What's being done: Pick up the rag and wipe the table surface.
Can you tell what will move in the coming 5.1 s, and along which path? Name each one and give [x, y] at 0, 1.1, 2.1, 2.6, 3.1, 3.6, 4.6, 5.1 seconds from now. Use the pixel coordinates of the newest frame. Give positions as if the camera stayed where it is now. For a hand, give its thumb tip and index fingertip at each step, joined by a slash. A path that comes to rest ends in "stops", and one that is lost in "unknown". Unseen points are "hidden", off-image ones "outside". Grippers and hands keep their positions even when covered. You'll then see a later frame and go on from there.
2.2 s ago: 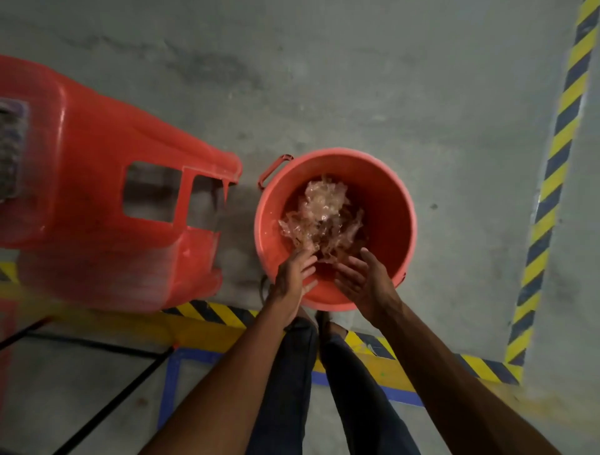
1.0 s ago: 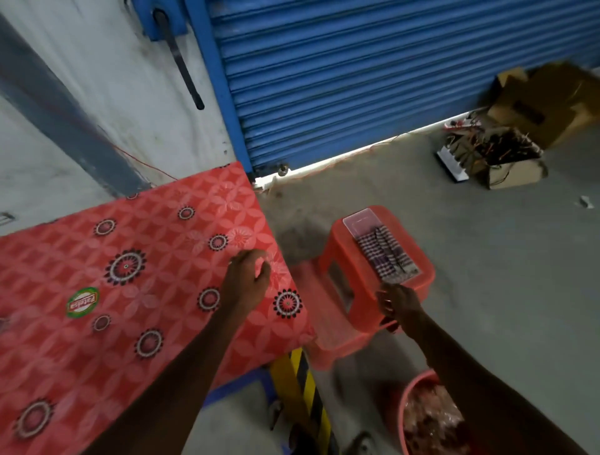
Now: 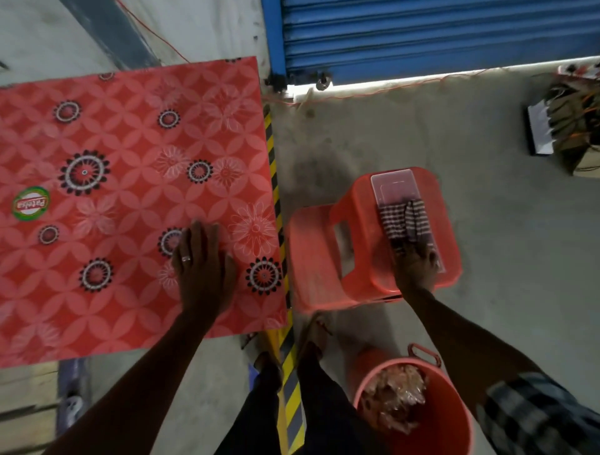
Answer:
checkered cloth rag: [406, 228] [298, 211] [206, 271] [291, 263] [209, 259] [290, 227] [277, 182] [209, 181]
left hand: [226, 253]/[209, 227] [213, 263]/[209, 235] [118, 280]/[119, 250] [112, 282]/[114, 251] [107, 272]/[110, 243] [95, 257]/[91, 224] [89, 227]/[78, 197] [92, 214]/[80, 185]
right hand: [404, 253]/[413, 242] [276, 249]/[285, 236] [142, 312]/[151, 279] [217, 289]/[250, 264] [139, 295]/[159, 259] [217, 230]/[253, 211] [216, 184]/[245, 161] [140, 190]/[164, 160]

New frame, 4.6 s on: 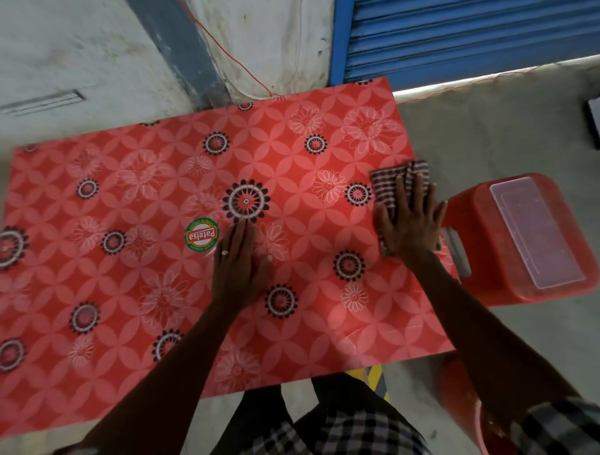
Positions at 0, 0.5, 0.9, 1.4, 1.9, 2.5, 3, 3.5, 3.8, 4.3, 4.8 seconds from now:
checkered cloth rag: [401, 197] [329, 198] [391, 177] [303, 174] [359, 142] [283, 135] [354, 105] [246, 127] [268, 127] [235, 140] [248, 121]
left hand: [264, 254]/[247, 226] [262, 242]/[247, 214] [251, 219]/[241, 195] [247, 211]/[240, 183] [250, 209]/[241, 182] [244, 196]/[235, 169] [241, 194]/[233, 168] [226, 194]/[218, 170] [186, 193]/[179, 172] [169, 196]/[157, 174] [159, 200]/[153, 178]
right hand: [382, 205]/[404, 181] [310, 216]/[326, 185] [371, 186]/[394, 163] [287, 196]/[301, 163] [343, 152]/[363, 128] [269, 153]/[279, 124] [338, 113]/[358, 93] [234, 138]/[245, 119] [256, 137]/[270, 117] [217, 150]/[234, 127] [231, 127]/[252, 106]

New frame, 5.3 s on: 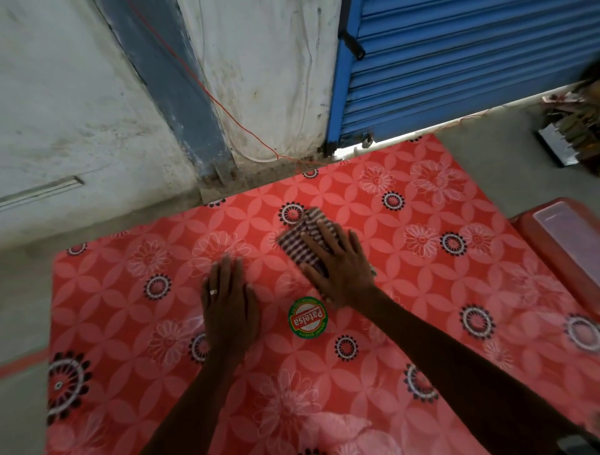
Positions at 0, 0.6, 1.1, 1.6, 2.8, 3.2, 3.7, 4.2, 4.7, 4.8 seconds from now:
checkered cloth rag: [314, 244] [323, 275] [390, 292] [338, 391] [444, 418] [370, 443] outside [339, 420] [249, 438] [258, 421]
left hand: [245, 286]/[234, 262] [244, 285]/[233, 261] [251, 300]/[237, 274] [271, 352]/[254, 322] outside/[250, 447] outside outside/[170, 452] outside/[133, 417] [138, 441]/[132, 399] [137, 440]/[132, 396]
right hand: [306, 266]/[308, 235] [310, 299]/[320, 262] [376, 312]/[389, 279] [334, 428]/[331, 375] [428, 448]/[440, 393] outside/[368, 414] outside/[291, 443] [306, 439]/[342, 392] outside/[254, 411] outside/[261, 398]

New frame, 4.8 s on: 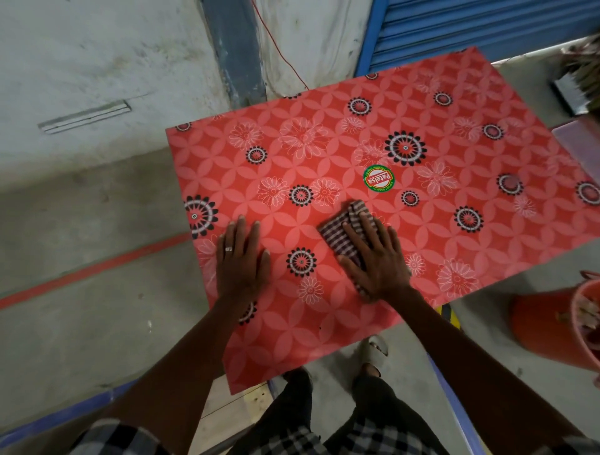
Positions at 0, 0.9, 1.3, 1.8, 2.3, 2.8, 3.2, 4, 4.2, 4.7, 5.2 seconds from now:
checkered cloth rag: [352, 236] [340, 197] [363, 163] [346, 142] [314, 139] [346, 112] [282, 128] [229, 143] [229, 146] [240, 131] [273, 146]
left hand: [262, 250]/[252, 225] [264, 229]/[255, 207] [263, 222]/[250, 201] [261, 210]/[245, 190] [263, 209]/[245, 188] [263, 204]/[244, 181] [260, 198]/[241, 177] [250, 204]/[227, 180] [246, 213]/[228, 190] [239, 230]/[224, 206] [233, 226]/[215, 202]
right hand: [343, 258]/[351, 226] [331, 215]/[335, 187] [342, 171]/[362, 149] [334, 156]/[342, 131] [302, 157]/[308, 130] [327, 118]/[345, 100] [278, 147]/[273, 125] [221, 157]/[223, 138] [224, 161]/[221, 140] [223, 140]/[235, 118] [259, 155]/[272, 134]

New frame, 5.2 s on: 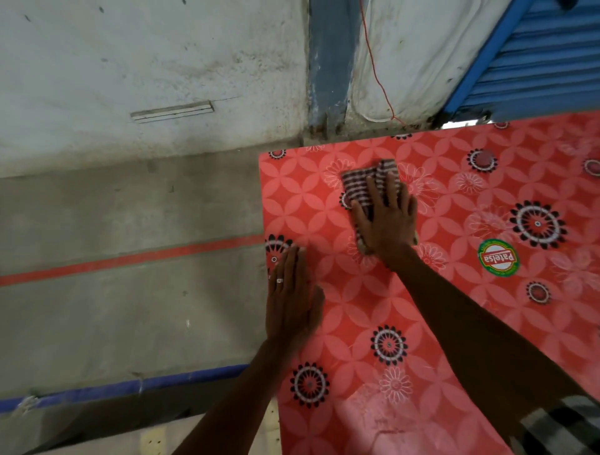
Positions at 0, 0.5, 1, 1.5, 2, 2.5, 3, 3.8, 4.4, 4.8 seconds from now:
checkered cloth rag: [373, 195] [300, 282] [369, 302] [327, 371] [378, 375] [401, 398] [408, 395] [430, 427] outside outside
left hand: [316, 284]/[300, 250] [295, 224]/[288, 210] [300, 241]/[292, 220] [306, 269]/[295, 241] [311, 281]/[295, 252] [314, 288]/[295, 257] [316, 295]/[296, 264] [352, 368]/[330, 335] [419, 401]/[387, 365] outside
right hand: [356, 204]/[373, 179] [287, 310]/[292, 272] [348, 315]/[367, 284] [311, 402]/[324, 358] [351, 395]/[375, 357] [382, 431]/[399, 385] [385, 419]/[406, 379] [444, 427]/[477, 385] outside outside

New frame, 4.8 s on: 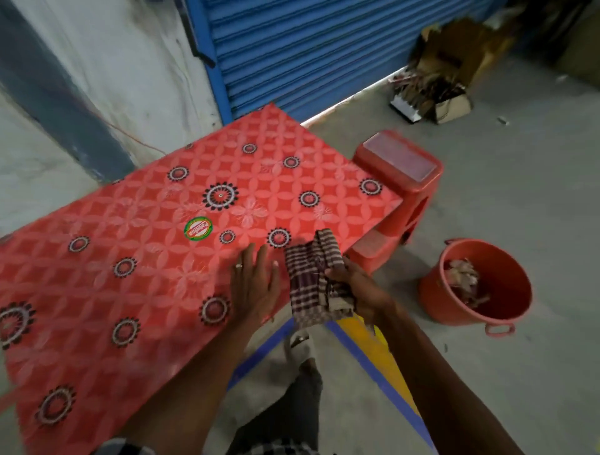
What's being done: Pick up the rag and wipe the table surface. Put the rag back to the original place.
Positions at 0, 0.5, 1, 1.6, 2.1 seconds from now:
checkered cloth rag: [318, 278] [382, 193] [411, 149] [404, 155] [402, 157]
left hand: [272, 264]/[264, 249] [323, 194]/[311, 186] [341, 168]/[325, 163] [348, 164]/[326, 158] [351, 167]/[332, 162]
right hand: [327, 279]/[320, 267] [387, 191]/[382, 180] [416, 147]/[407, 144] [410, 156]/[401, 155] [407, 155]/[410, 145]

